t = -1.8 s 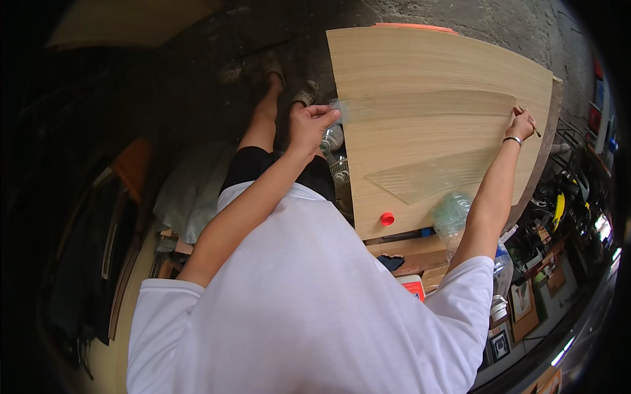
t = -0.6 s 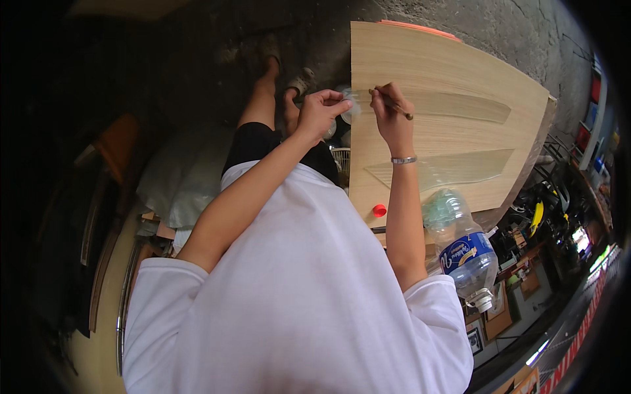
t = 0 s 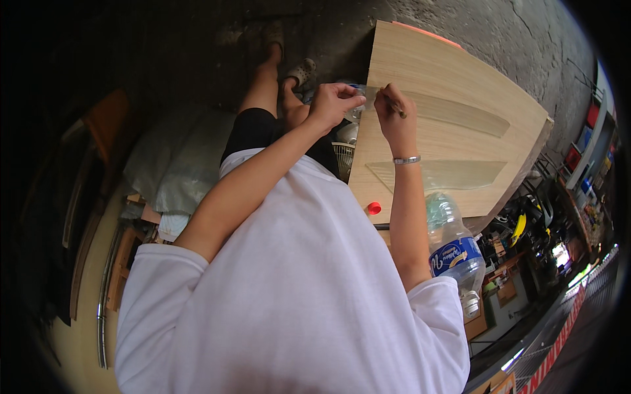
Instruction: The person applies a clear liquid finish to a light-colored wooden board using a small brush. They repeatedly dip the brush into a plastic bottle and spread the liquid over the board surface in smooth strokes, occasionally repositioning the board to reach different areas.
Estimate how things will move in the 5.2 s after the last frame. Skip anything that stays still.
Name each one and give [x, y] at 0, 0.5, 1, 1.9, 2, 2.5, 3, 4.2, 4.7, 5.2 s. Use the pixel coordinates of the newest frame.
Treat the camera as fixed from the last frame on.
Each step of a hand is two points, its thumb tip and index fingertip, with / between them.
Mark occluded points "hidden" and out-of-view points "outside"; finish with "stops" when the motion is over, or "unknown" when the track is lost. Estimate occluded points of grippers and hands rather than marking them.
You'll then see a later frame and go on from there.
thin brass glass cutter: [393, 103] [415, 111] [413, 110] [392, 100] [390, 105] [408, 111] [407, 110] [388, 106] [440, 123] [444, 162]
narrow clear glass strip: [440, 111] [426, 109] [427, 108] [430, 108] [429, 109] [422, 107] [420, 106] [427, 107] [436, 106] [436, 106]
small clear glass squares: hidden [339, 96] [342, 96] [357, 97] [356, 98] [340, 96] [327, 96] [357, 95] [341, 94] [393, 128]
left hand: [364, 100]/[359, 96] [343, 100]/[340, 95] [339, 99]/[337, 95] [358, 98]/[356, 95] [360, 98]/[357, 95] [338, 97]/[337, 93] [327, 96]/[327, 91] [356, 99]/[354, 93] [338, 99]/[335, 94] [391, 133]/[392, 125]
right hand: [379, 97]/[384, 99] [408, 95]/[405, 95] [404, 94]/[402, 93] [375, 92]/[381, 93] [373, 99]/[379, 101] [399, 94]/[397, 93] [399, 93]/[396, 92] [372, 102]/[378, 103] [436, 105]/[434, 105] [452, 149]/[447, 148]

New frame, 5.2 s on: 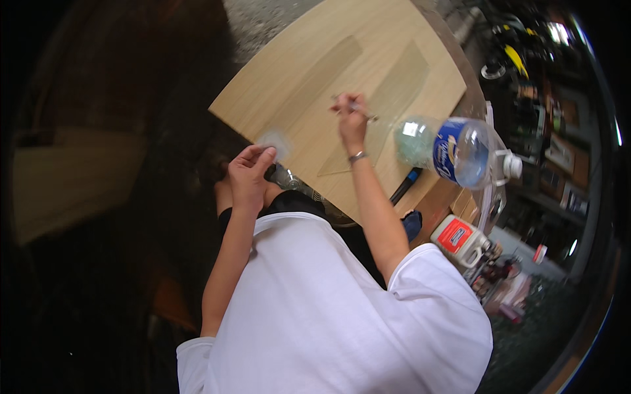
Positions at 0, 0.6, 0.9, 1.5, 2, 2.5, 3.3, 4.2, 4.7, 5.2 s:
thin brass glass cutter: [355, 108] [373, 209] [374, 213] [378, 112] [377, 41] [374, 38] [272, 124] [286, 112] [280, 120] [269, 122]
narrow clear glass strip: [314, 87] [314, 87] [314, 87] [314, 87] [311, 91] [310, 91] [295, 98] [285, 109] stops
small clear glass squares: [274, 146] [471, 161] [484, 161] hidden hidden hidden hidden hidden hidden hidden
left hand: [275, 150]/[274, 145] [470, 163]/[461, 161] [483, 163]/[474, 157] [238, 149]/[236, 152] [246, 158]/[247, 160] [264, 149]/[261, 149] [262, 144]/[262, 144] [258, 151]/[258, 150] [261, 147]/[259, 148] [263, 142]/[261, 144]
right hand: [345, 94]/[345, 98] [367, 190]/[363, 191] [368, 195]/[365, 195] [368, 99]/[366, 103] [365, 35]/[368, 36] [363, 33]/[364, 35] [258, 131]/[261, 128] [272, 112]/[273, 113] [265, 123]/[267, 123] [258, 131]/[261, 127]

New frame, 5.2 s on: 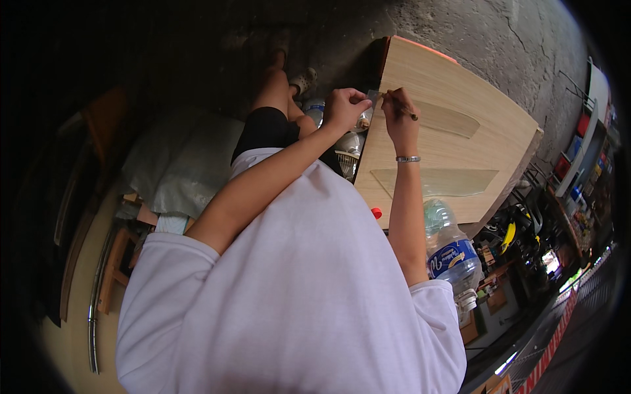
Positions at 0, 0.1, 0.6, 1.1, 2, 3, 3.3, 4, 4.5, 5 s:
thin brass glass cutter: [401, 104] [399, 103] [423, 121] [417, 115] [406, 108] [423, 124] [419, 117] [402, 108] [395, 117] [418, 116]
narrow clear glass strip: [427, 115] [426, 115] [426, 116] [417, 113] [423, 115] [420, 116] [412, 113] [420, 114] [419, 112] [410, 113]
small clear glass squares: hidden hidden [363, 101] [352, 101] [368, 101] [361, 100] [339, 98] [369, 102] [368, 103] [343, 96]
left hand: [369, 102]/[365, 99] [369, 102]/[364, 100] [360, 103]/[357, 100] [348, 102]/[346, 99] [366, 104]/[361, 100] [358, 102]/[354, 100] [339, 97]/[336, 96] [367, 104]/[360, 100] [370, 105]/[364, 103] [343, 98]/[341, 96]
right hand: [386, 97]/[391, 97] [385, 97]/[391, 98] [411, 107]/[409, 107] [410, 100]/[407, 99] [390, 95]/[393, 96] [410, 111]/[408, 110] [413, 103]/[409, 101] [388, 98]/[393, 99] [382, 110]/[387, 111] [411, 102]/[408, 101]

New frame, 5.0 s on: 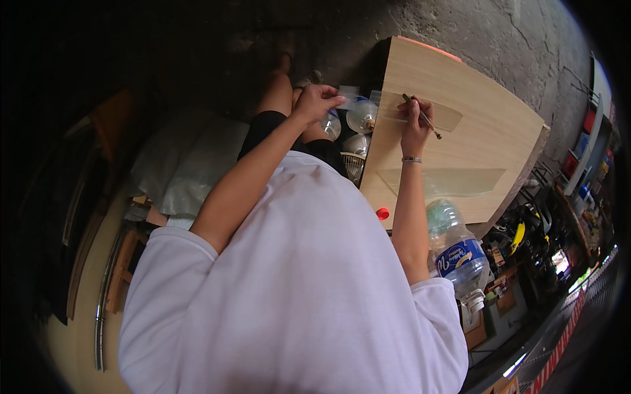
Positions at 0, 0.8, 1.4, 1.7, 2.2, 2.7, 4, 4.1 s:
thin brass glass cutter: [422, 115] [408, 105] [424, 120] [422, 118] [409, 109] [392, 134] [379, 232] [379, 234]
small clear glass squares: [347, 98] [375, 103] [361, 102] [351, 100] [373, 103] [373, 104] [462, 276] [464, 277]
left hand: [348, 99]/[345, 97] [374, 105]/[368, 103] [360, 104]/[356, 100] [351, 101]/[348, 99] [372, 106]/[364, 102] [374, 106]/[369, 102] [465, 280]/[460, 269] [465, 279]/[461, 269]
right hand: [414, 101]/[411, 100] [393, 96]/[398, 99] [414, 108]/[412, 108] [415, 103]/[412, 103] [395, 98]/[399, 101] [385, 121]/[389, 122] [392, 208]/[388, 208] [392, 214]/[387, 212]

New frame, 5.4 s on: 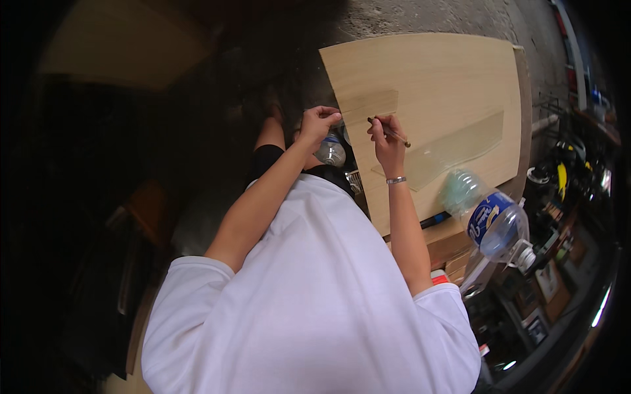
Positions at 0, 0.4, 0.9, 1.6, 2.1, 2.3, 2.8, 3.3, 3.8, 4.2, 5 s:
thin brass glass cutter: [389, 132] [369, 100] [370, 99] [362, 89] [379, 99] [378, 96] [371, 99] [365, 98] [377, 100] [379, 105] [382, 99]
narrow clear glass strip: [371, 104] [365, 97] [370, 100] [373, 95] [362, 102] [360, 104] [366, 103] [366, 101] [357, 109] stops
small clear glass squares: hidden hidden hidden hidden [337, 112] [323, 118] [344, 110] [345, 109] [335, 118] [341, 115] [345, 111]
left hand: [341, 114]/[336, 110] [344, 106]/[341, 103] [347, 110]/[344, 108] [344, 109]/[342, 108] [336, 117]/[334, 115] [324, 121]/[323, 120] [343, 114]/[338, 113] [344, 112]/[341, 112] [332, 121]/[330, 120] [339, 117]/[336, 116] [345, 115]/[341, 115]
right hand: [377, 121]/[378, 123] [354, 96]/[357, 96] [354, 94]/[357, 94] [346, 92]/[351, 91] [364, 93]/[363, 94] [364, 89]/[363, 90] [356, 96]/[359, 96] [351, 101]/[356, 100] [365, 92]/[363, 93] stops

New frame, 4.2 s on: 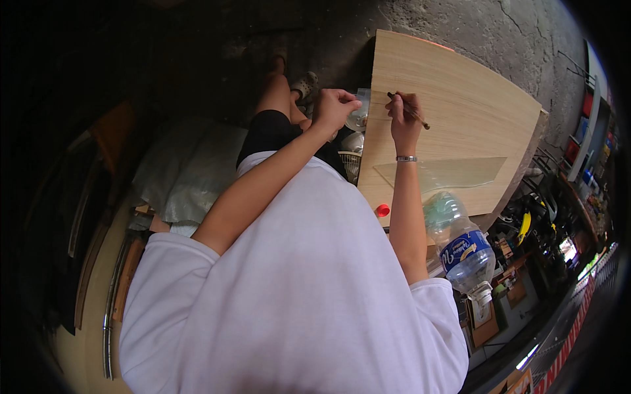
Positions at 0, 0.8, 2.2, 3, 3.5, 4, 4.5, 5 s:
thin brass glass cutter: [408, 110] [413, 107] [397, 95] [401, 105] [402, 101] [387, 130] [422, 163] [433, 277]
narrow clear glass strip: [383, 104] [385, 103] [385, 100] [366, 101] [380, 103] [380, 103] hidden hidden
small clear glass squares: [362, 101] [367, 100] [367, 96] [350, 98] [369, 101] [370, 102] [386, 126] [401, 128]
left hand: [359, 104]/[355, 100] [366, 103]/[361, 101] [366, 100]/[361, 95] [350, 102]/[346, 98] [367, 104]/[361, 101] [369, 104]/[362, 101] [380, 128]/[381, 121] [399, 128]/[395, 122]
right hand: [395, 95]/[395, 96] [397, 94]/[397, 96] [382, 88]/[389, 89] [392, 93]/[390, 92] [389, 93]/[393, 94] [384, 117]/[386, 121] [411, 143]/[400, 143] [450, 265]/[445, 257]

